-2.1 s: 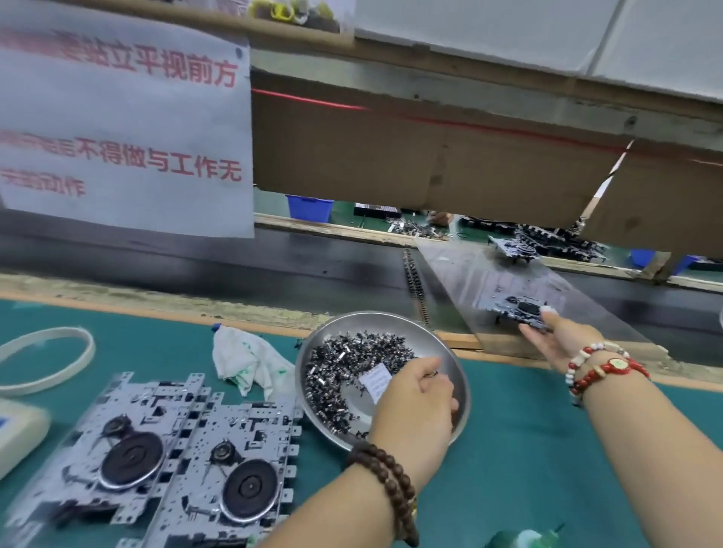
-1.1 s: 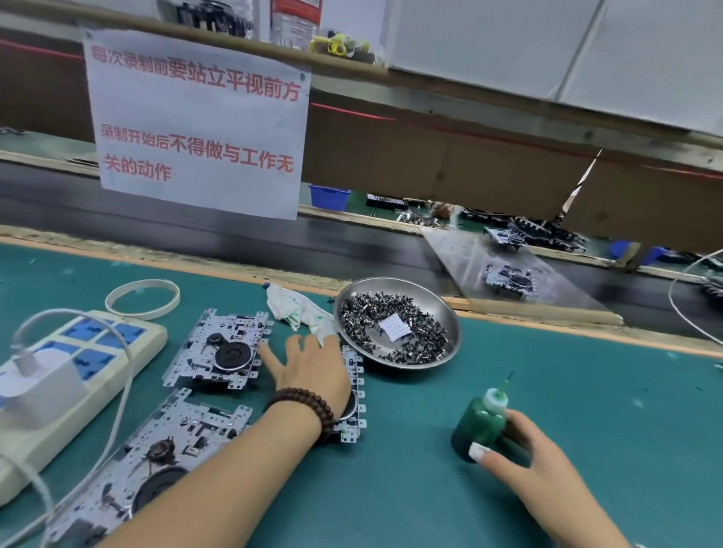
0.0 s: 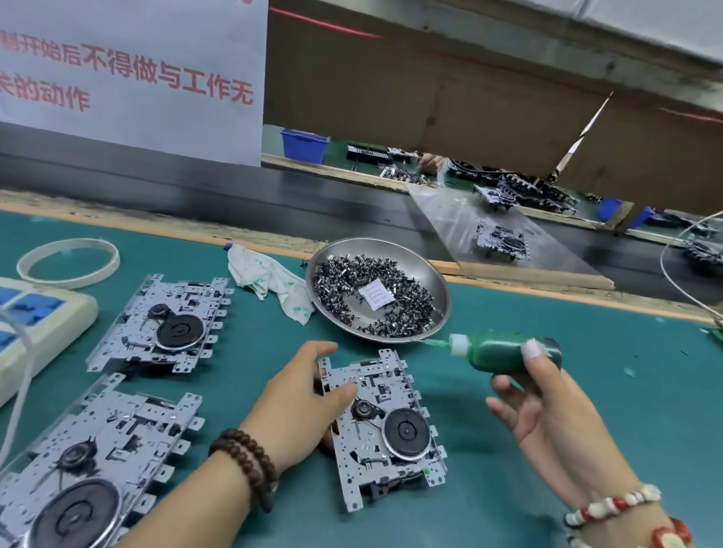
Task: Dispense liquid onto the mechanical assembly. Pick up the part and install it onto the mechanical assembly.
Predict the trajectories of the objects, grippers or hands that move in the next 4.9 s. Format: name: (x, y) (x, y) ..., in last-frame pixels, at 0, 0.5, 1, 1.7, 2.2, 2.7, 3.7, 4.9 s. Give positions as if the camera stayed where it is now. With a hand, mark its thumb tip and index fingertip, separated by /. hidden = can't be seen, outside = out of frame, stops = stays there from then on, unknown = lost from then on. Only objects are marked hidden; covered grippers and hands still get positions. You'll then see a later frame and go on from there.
metal cassette mechanism with black flywheel: (382, 427) (385, 430) (395, 436) (396, 435) (394, 437) (384, 435) (384, 458) (384, 458)
green squeeze bottle with needle tip: (506, 353) (501, 352) (492, 354) (479, 357) (490, 355) (491, 358) (491, 367) (482, 357)
left hand: (357, 377)/(343, 338) (357, 378)/(358, 347) (356, 383)/(361, 359) (359, 384)/(362, 357) (359, 386)/(362, 358) (357, 368)/(359, 336) (380, 317)/(376, 318) (415, 363)/(411, 372)
right hand: (525, 353)/(497, 340) (498, 365)/(491, 352) (492, 358)/(480, 343) (484, 359)/(473, 346) (492, 346)/(486, 350) (504, 353)/(487, 350) (456, 382)/(465, 353) (495, 393)/(511, 341)

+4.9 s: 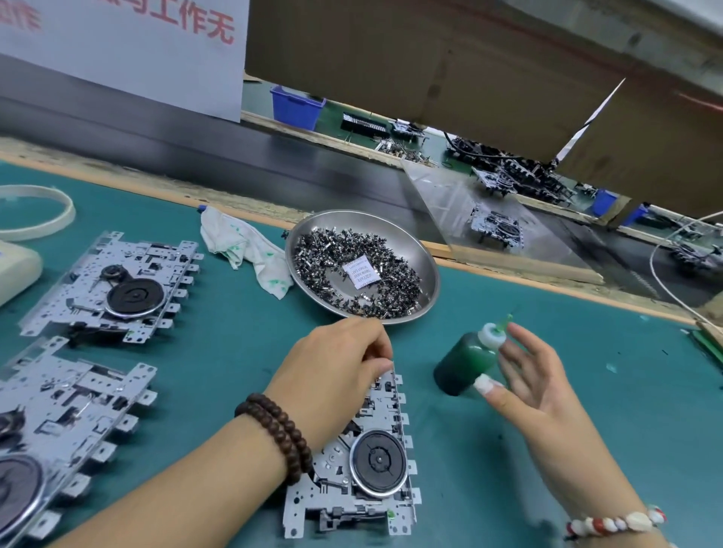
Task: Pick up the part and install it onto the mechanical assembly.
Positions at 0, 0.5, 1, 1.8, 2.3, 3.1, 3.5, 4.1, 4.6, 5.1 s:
tiny dark metal part: hidden (386, 340) (389, 341) (393, 351) (388, 353) (390, 365) (386, 377) (384, 376) (385, 382) (388, 380)
left hand: (397, 347)/(393, 357) (394, 338)/(389, 337) (379, 342)/(395, 336) (391, 339)/(393, 350) (385, 336)/(385, 352) (387, 349)/(386, 363) (389, 355)/(390, 367) (386, 361)/(381, 374) (386, 370)/(383, 378) (389, 371)/(395, 379)
right hand: (480, 383)/(501, 329) (379, 352)/(379, 339) (387, 353)/(382, 347) (401, 354)/(392, 349) (383, 362)/(382, 353) (390, 368)/(388, 375) (384, 379)/(386, 389) (381, 378)/(384, 386) (378, 384)/(382, 383) (381, 386)/(385, 373)

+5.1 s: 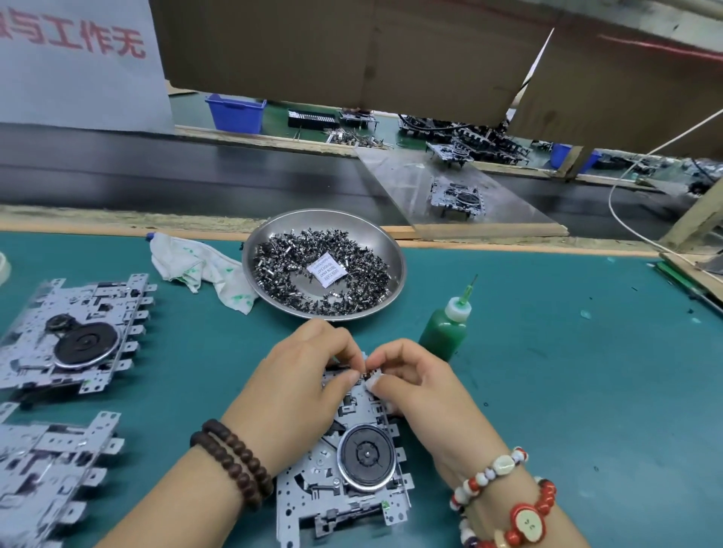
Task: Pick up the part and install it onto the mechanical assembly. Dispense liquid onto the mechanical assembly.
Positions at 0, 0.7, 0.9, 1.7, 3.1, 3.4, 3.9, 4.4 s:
metal cassette mechanism with black flywheel: (343, 450) (343, 450) (343, 450) (347, 439) (360, 435) stops
green squeeze bottle with needle tip: (444, 332) (444, 332) (444, 332) (444, 332) (458, 334) (458, 338) stops
left hand: (364, 364)/(370, 372) (352, 377)/(386, 373) (342, 360)/(359, 344) (308, 349)/(318, 354) stops
right hand: (361, 381)/(361, 367) (372, 378)/(363, 366) (363, 370)/(357, 371) (432, 368)/(463, 316) (452, 340)/(428, 322) (446, 333)/(421, 325) (445, 338)/(422, 330) (450, 342)/(427, 336)

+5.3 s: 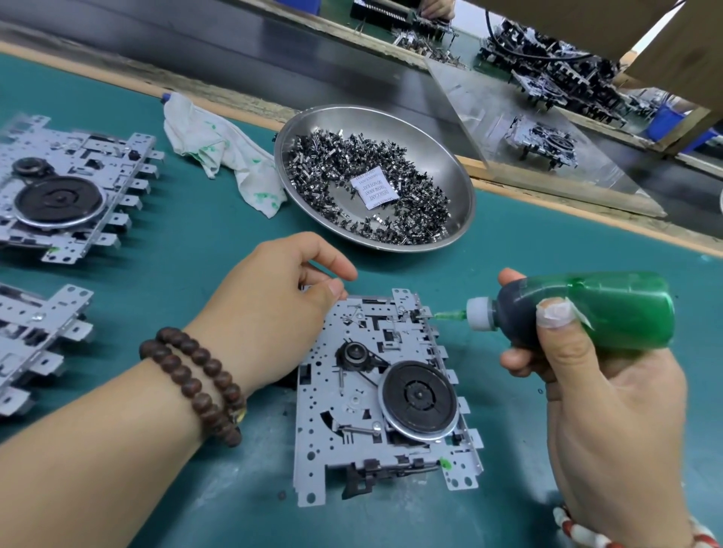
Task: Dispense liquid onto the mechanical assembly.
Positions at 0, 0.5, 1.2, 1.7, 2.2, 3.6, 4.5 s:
metal cassette mechanism with black flywheel: (384, 389) (384, 389) (382, 391) (398, 386) (398, 384) stops
green squeeze bottle with needle tip: (580, 311) (581, 311) (597, 310) (581, 306) (552, 324) (520, 331) (517, 332)
left hand: (341, 274)/(356, 280) (341, 274)/(355, 280) (339, 272)/(352, 281) (362, 267)/(382, 273) (342, 318)/(342, 296) (346, 321)/(356, 296) (350, 317)/(354, 289)
right hand: (558, 307)/(529, 292) (562, 305)/(527, 297) (582, 302)/(534, 287) (557, 298)/(544, 294) (601, 335)/(498, 323) (522, 339)/(458, 322) (515, 342)/(462, 324)

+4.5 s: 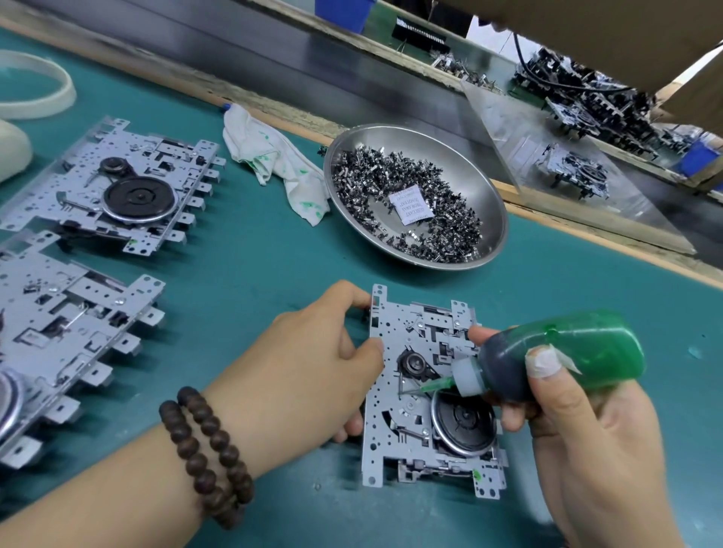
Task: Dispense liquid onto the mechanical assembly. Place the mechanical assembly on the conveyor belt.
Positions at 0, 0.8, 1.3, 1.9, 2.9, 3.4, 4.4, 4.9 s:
metal cassette mechanism with black flywheel: (432, 391) (430, 391) (428, 391) (415, 395) (448, 214) (602, 228) (593, 174) (597, 172)
green squeeze bottle with needle tip: (556, 356) (559, 358) (570, 354) (598, 367) (541, 354) stops
left hand: (387, 326)/(392, 300) (386, 330)/(391, 299) (385, 330)/(390, 306) (374, 340)/(376, 302) (388, 190)/(399, 111) (568, 187)/(561, 166) (533, 172)/(568, 160) unknown
right hand: (559, 364)/(500, 343) (558, 356)/(502, 340) (549, 356)/(509, 338) (546, 380)/(540, 338) (562, 396)/(591, 326) (657, 259)/(645, 258) (608, 178)/(598, 184) unknown

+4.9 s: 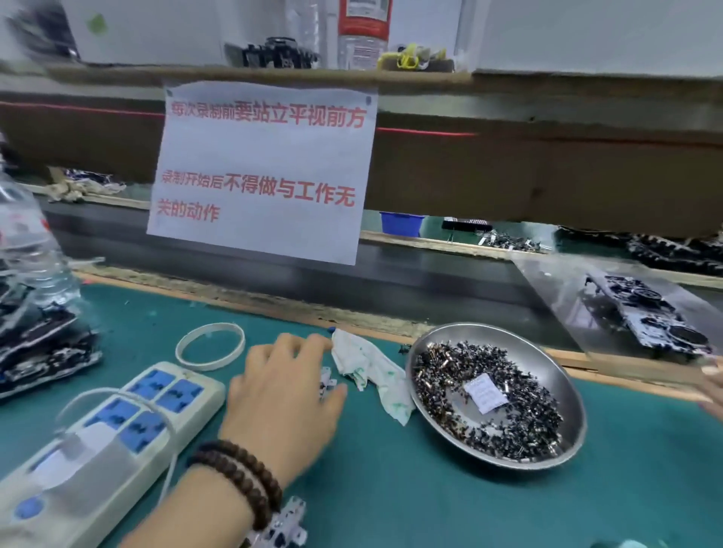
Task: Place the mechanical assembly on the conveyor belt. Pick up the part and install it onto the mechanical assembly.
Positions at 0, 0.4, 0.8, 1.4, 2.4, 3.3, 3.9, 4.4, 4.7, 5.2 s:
metal cassette mechanism with black flywheel: (325, 386) (346, 389) (398, 396) (470, 541) outside outside outside outside outside outside
tiny dark metal part: hidden hidden hidden hidden hidden hidden (480, 401) (496, 496) (499, 499) (502, 498)

